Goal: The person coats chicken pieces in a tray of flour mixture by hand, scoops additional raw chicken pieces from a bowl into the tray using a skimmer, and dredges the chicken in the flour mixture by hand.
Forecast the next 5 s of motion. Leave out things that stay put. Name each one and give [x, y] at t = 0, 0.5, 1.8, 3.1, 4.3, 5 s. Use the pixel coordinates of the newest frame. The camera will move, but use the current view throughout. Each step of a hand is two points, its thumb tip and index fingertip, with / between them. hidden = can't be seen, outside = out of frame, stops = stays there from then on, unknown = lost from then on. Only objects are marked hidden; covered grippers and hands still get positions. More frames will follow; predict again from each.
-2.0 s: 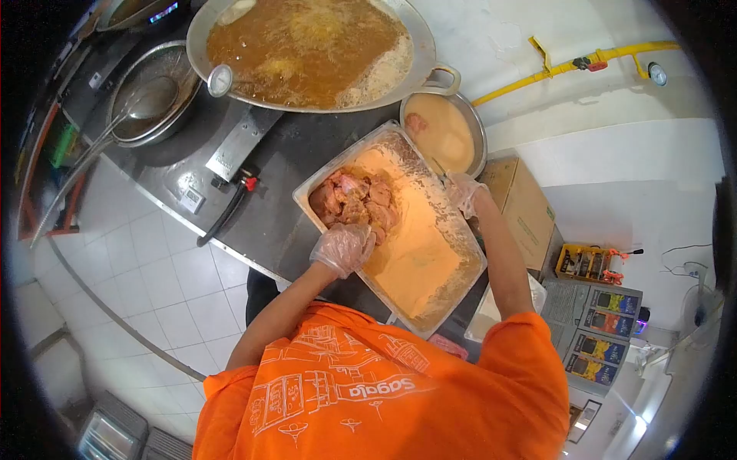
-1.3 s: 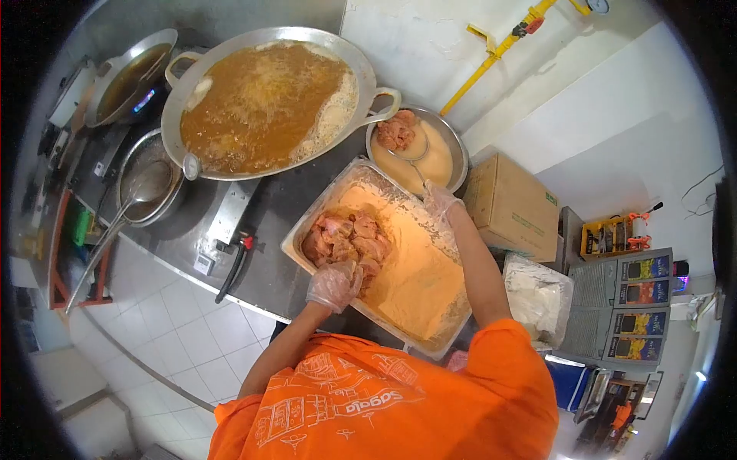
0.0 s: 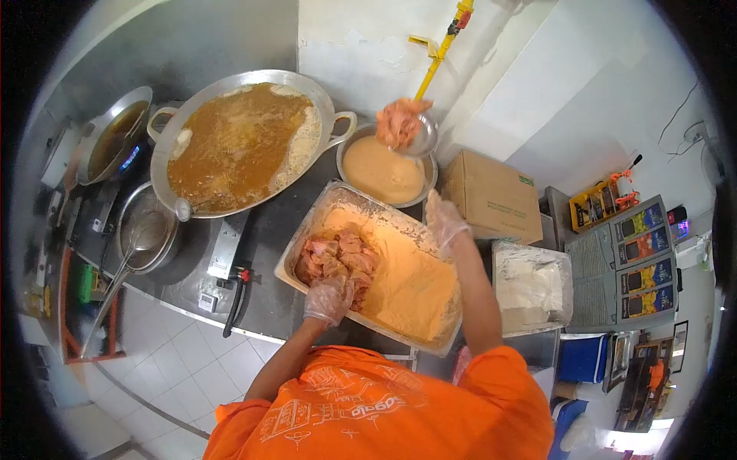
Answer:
wire mesh skimmer with flour-coated handle: [419, 155] [422, 142] [418, 231] [387, 188] [421, 167] [387, 185]
scoop of raw chicken pieces: [400, 122] [403, 109] [355, 252] stops
right hand: [432, 188]/[431, 207] [435, 186]/[427, 209] [427, 289]/[436, 296] [406, 199]/[412, 208] [430, 189]/[433, 191] [410, 198]/[414, 214]

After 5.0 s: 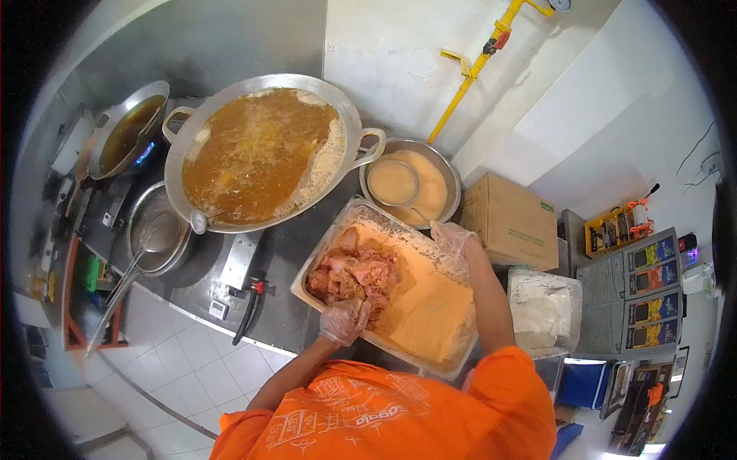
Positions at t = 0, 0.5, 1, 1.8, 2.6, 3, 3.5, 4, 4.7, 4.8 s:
wire mesh skimmer with flour-coated handle: [409, 204] [455, 176] [429, 215] [425, 214] [434, 223] stops
left hand: [368, 306]/[355, 314] [367, 306]/[355, 313] [367, 310]/[356, 314] [392, 314]/[384, 312] [405, 310]/[407, 323] [406, 306]/[410, 313] [343, 263]/[342, 263] [381, 310]/[385, 311] [400, 307]/[401, 317] [408, 308]/[408, 320]
right hand: [433, 221]/[435, 238] [470, 202]/[470, 205] [448, 231]/[456, 245] [463, 251]/[467, 250] [427, 334]/[434, 330] [410, 310]/[408, 309] [360, 238]/[363, 228] [402, 296]/[403, 291] [422, 322]/[424, 321] [434, 315]/[439, 317]

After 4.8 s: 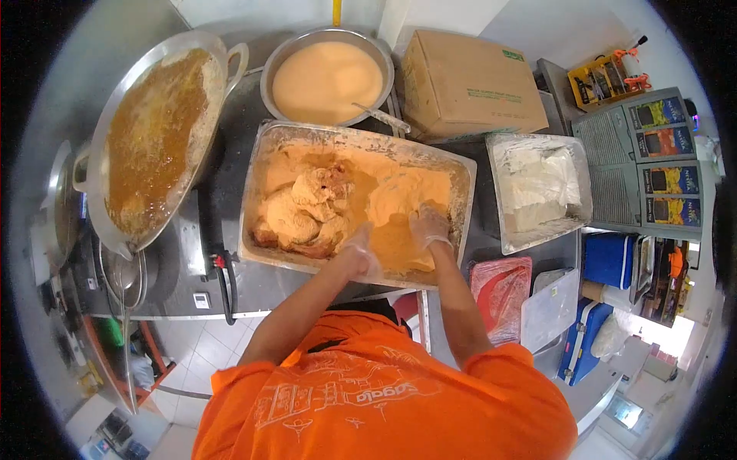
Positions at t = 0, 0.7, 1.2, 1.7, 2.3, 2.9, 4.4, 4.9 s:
pile of chicken pieces: [304, 208] [304, 208] [306, 202] [319, 202] [350, 210] [345, 222] [340, 220] [348, 224]
left hand: [370, 222]/[378, 233] [272, 210]/[289, 206] [281, 205]/[275, 208] [325, 187]/[333, 201] [329, 178]/[318, 170] [325, 212]/[315, 196] [293, 227]/[283, 215] [284, 199]/[287, 215]
right hand: [408, 218]/[416, 216] [299, 197]/[301, 187] [261, 179]/[278, 164] [349, 199]/[344, 178] [377, 156]/[383, 157] [380, 232]/[376, 212] [296, 172]/[302, 161] [355, 226]/[351, 212]

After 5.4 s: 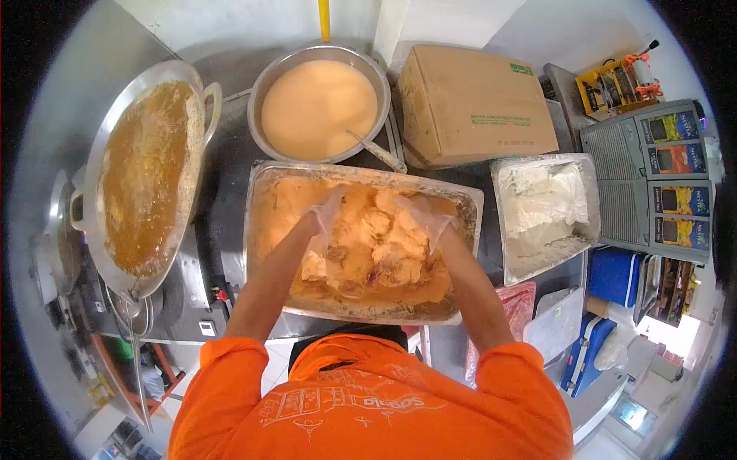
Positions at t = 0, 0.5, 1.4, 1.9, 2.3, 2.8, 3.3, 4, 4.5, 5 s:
pile of chicken pieces: [371, 239] [356, 258] [365, 257] [364, 254] [362, 249] [357, 257] [372, 249] [365, 248] [366, 249] [367, 237]
left hand: [338, 192]/[344, 189] [339, 269]/[338, 246] [329, 211]/[333, 219] [347, 280]/[340, 255] [314, 200]/[330, 209] [349, 250]/[343, 234] [328, 227]/[311, 206] [384, 227]/[375, 217] [338, 269]/[338, 240] [351, 188]/[346, 192]
right hand: [397, 199]/[403, 199] [372, 287]/[373, 256] [334, 242]/[352, 221] [405, 277]/[405, 260] [355, 202]/[373, 199] [369, 271]/[372, 256] [443, 264]/[430, 271] [377, 269]/[393, 247] [386, 284]/[387, 267] [391, 216]/[392, 203]

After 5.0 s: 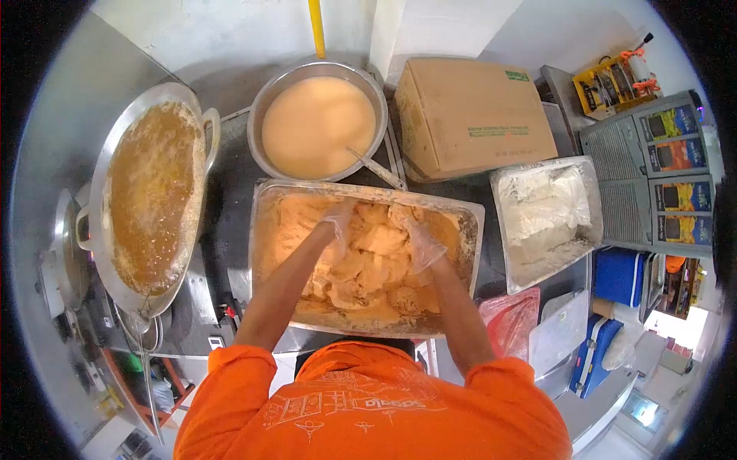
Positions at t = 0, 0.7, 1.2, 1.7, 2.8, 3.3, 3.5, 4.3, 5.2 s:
pile of chicken pieces: [371, 251] [356, 275] [362, 258] [364, 263] [357, 266] stops
left hand: [353, 203]/[349, 207] [329, 289]/[321, 262] [305, 246]/[316, 258] [351, 237]/[348, 238] [323, 305]/[308, 302] [322, 317]/[307, 307] [321, 318]/[307, 307] [310, 361]/[303, 353] [309, 262]/[304, 268]
right hand: [393, 230]/[394, 217] [377, 314]/[378, 290] [397, 236]/[408, 226] [365, 261]/[371, 235] [412, 302]/[422, 299] [407, 305]/[420, 304] [405, 319]/[421, 313] [359, 387]/[368, 385] [424, 265]/[438, 263]

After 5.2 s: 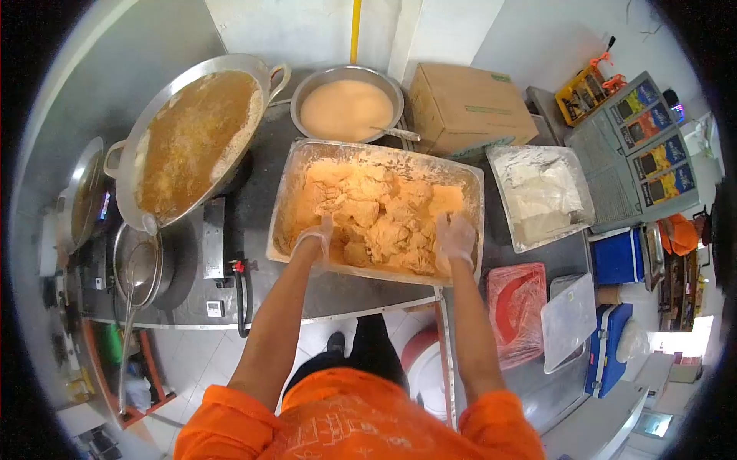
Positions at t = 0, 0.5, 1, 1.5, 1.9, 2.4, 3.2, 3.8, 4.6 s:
pile of chicken pieces: [378, 219] [384, 211] [374, 208] [367, 214] [369, 215] [385, 215] [374, 203] [377, 215] [377, 207]
left hand: [330, 217]/[322, 230] [368, 197]/[367, 222] [369, 200]/[369, 207] [340, 215]/[337, 227] [341, 225]/[334, 235] [335, 176]/[327, 204] [370, 205]/[359, 193] [369, 213]/[357, 209] [379, 206]/[378, 187]
right hand: [436, 214]/[448, 222] [397, 205]/[398, 215] [392, 212]/[395, 198] [382, 253]/[396, 245] [394, 228]/[406, 226] [437, 193]/[452, 197] [383, 217]/[394, 196] [395, 196]/[407, 194] [403, 213]/[402, 185]

